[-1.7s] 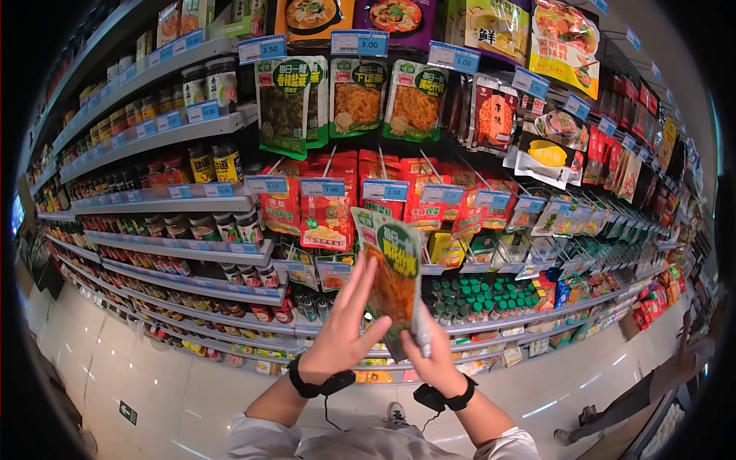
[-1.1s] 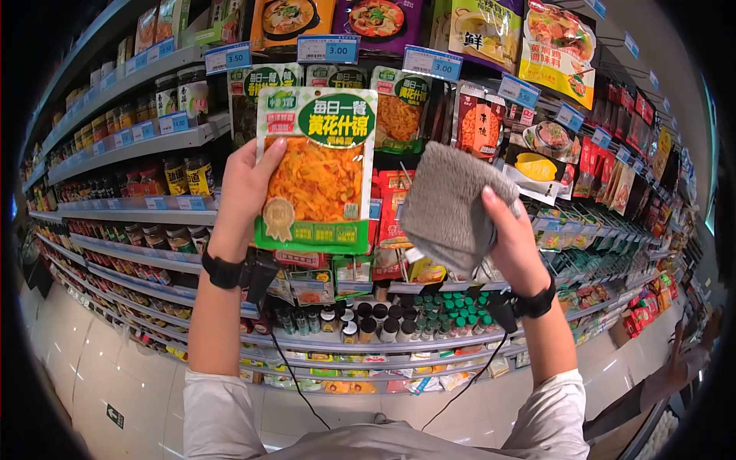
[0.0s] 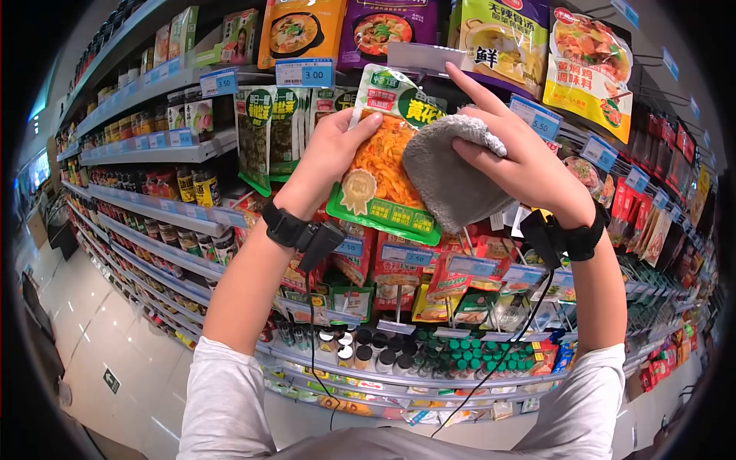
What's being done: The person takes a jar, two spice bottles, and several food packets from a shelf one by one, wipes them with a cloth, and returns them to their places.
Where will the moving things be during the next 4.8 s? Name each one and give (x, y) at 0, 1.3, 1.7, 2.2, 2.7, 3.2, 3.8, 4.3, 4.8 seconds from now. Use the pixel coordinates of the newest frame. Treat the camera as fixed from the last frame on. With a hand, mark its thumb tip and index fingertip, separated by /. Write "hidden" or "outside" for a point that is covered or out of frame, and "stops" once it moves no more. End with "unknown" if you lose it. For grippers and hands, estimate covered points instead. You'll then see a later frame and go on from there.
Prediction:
green packet of mixed daylily pickles (黄花什锦): (389, 159) (411, 164) (404, 147) (400, 141) (400, 141) (400, 141) (400, 141) hidden hidden
green packet of pickled vegetables (下饭菜): (336, 103) (336, 103) (336, 103) (339, 130) (335, 135) (318, 137) (283, 242) (356, 340) (396, 422)
gray cleaning cloth: (454, 170) (463, 174) (447, 188) (372, 203) (366, 205) (358, 197) (322, 294) (366, 357) (405, 445)
blue and white 3.00 price tag: (427, 59) (426, 56) (419, 82) (419, 84) (419, 84) (419, 84) (419, 84) hidden hidden
left hand: (382, 114)/(390, 118) (385, 125)/(395, 129) (345, 127)/(359, 137) (324, 130)/(315, 123) (339, 129)/(343, 136) (292, 138)/(297, 117) (251, 229)/(277, 209) (325, 345)/(350, 342) (359, 404)/(392, 398)
right hand: (463, 147)/(451, 128) (471, 148)/(458, 126) (462, 174)/(454, 158) (375, 184)/(371, 171) (370, 186)/(365, 171) (357, 180)/(358, 166) (331, 268)/(333, 256) (349, 380)/(350, 342) outside/(386, 444)

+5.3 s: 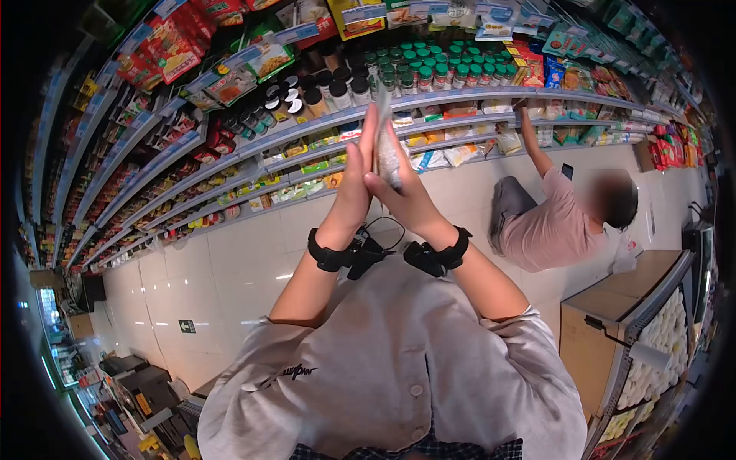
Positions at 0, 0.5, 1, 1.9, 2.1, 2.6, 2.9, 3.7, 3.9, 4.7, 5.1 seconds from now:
green packet of pickled vegetables (下饭菜): (381, 136) (357, 193) (331, 165) (284, 166) (291, 170) (260, 152) (220, 122) (97, 28) hidden hidden hidden
gray cleaning cloth: (391, 159) (359, 173) (330, 187) (322, 194) (330, 156) (290, 153) (250, 137) hidden hidden hidden hidden
left hand: (342, 138)/(371, 112) (316, 173)/(339, 166) (292, 175)/(312, 160) (241, 185)/(267, 157) (247, 178)/(274, 153) (229, 175)/(261, 144) (190, 156)/(224, 123) unknown
right hand: (361, 179)/(381, 123) (392, 176)/(381, 172) (322, 226)/(303, 192) (330, 244)/(289, 223) (331, 195)/(301, 161) (281, 196)/(269, 151) (260, 174)/(233, 132) unknown

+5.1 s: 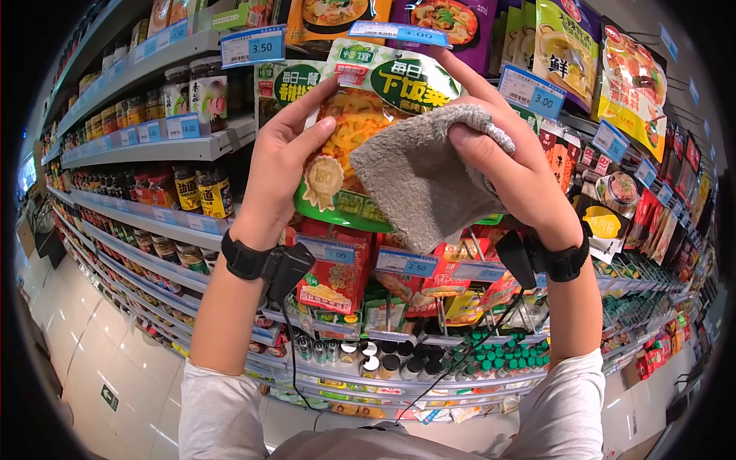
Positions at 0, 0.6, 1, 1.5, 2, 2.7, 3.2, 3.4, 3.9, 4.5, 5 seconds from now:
black, white and yellow seasoning packet: (605, 212) (605, 212) (605, 212) (605, 212) (605, 212) (611, 212) (645, 232) (649, 266) (540, 370) (513, 376) (513, 387)
gray cleaning cloth: (428, 175) (434, 217) (444, 276) (416, 392) (492, 373) (603, 268) (643, 288) (649, 322) (570, 383) (524, 412) (527, 417)
left hand: (333, 118)/(335, 83) (339, 143)/(341, 102) (325, 184)/(333, 151) (346, 360)/(359, 350) (466, 357)/(471, 355) (603, 225)/(576, 196) (635, 235)/(631, 226) (637, 278)/(631, 263) (532, 374)/(534, 360) (488, 387)/(504, 375) (494, 386)/(509, 377)
right hand: (456, 139)/(435, 117) (458, 203)/(442, 185) (471, 282)/(458, 256) (437, 385)/(427, 376) (496, 379)/(488, 369) (623, 249)/(614, 240) (660, 273)/(653, 259) (663, 306)/(657, 292) (556, 408)/(564, 383) (508, 443)/(517, 420) (518, 437)/(526, 419)

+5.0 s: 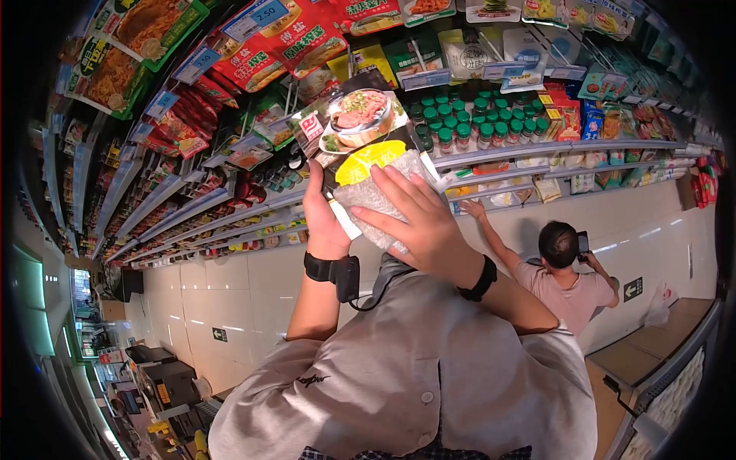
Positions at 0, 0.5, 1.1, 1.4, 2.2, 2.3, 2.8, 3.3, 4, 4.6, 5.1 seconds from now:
black, white and yellow seasoning packet: (368, 155) (372, 170) (380, 196) (364, 176) (373, 157) (368, 179) (346, 192) (330, 209) (284, 200) (284, 162) (343, 98)
gray cleaning cloth: (389, 205) (418, 181) (401, 152) (380, 197) (414, 216) (415, 233) (444, 158) (353, 171) (341, 190) (337, 189) (397, 171)
left hand: (310, 159)/(350, 141) (348, 179)/(371, 166) (349, 185)/(383, 179) (319, 175)/(352, 158) (350, 180)/(331, 153) (325, 177)/(342, 161) (301, 192)/(331, 174) (283, 203)/(307, 181) (246, 210)/(263, 181) (259, 198)/(278, 163) (288, 161)/(262, 104)
right hand: (392, 239)/(362, 207) (398, 206)/(401, 167) (371, 188)/(362, 142) (367, 239)/(342, 206) (401, 207)/(391, 178) (411, 204)/(397, 181) (454, 153)/(437, 150) (351, 212)/(325, 178) (349, 230)/(318, 209) (328, 237)/(314, 187) (384, 149)/(380, 120)

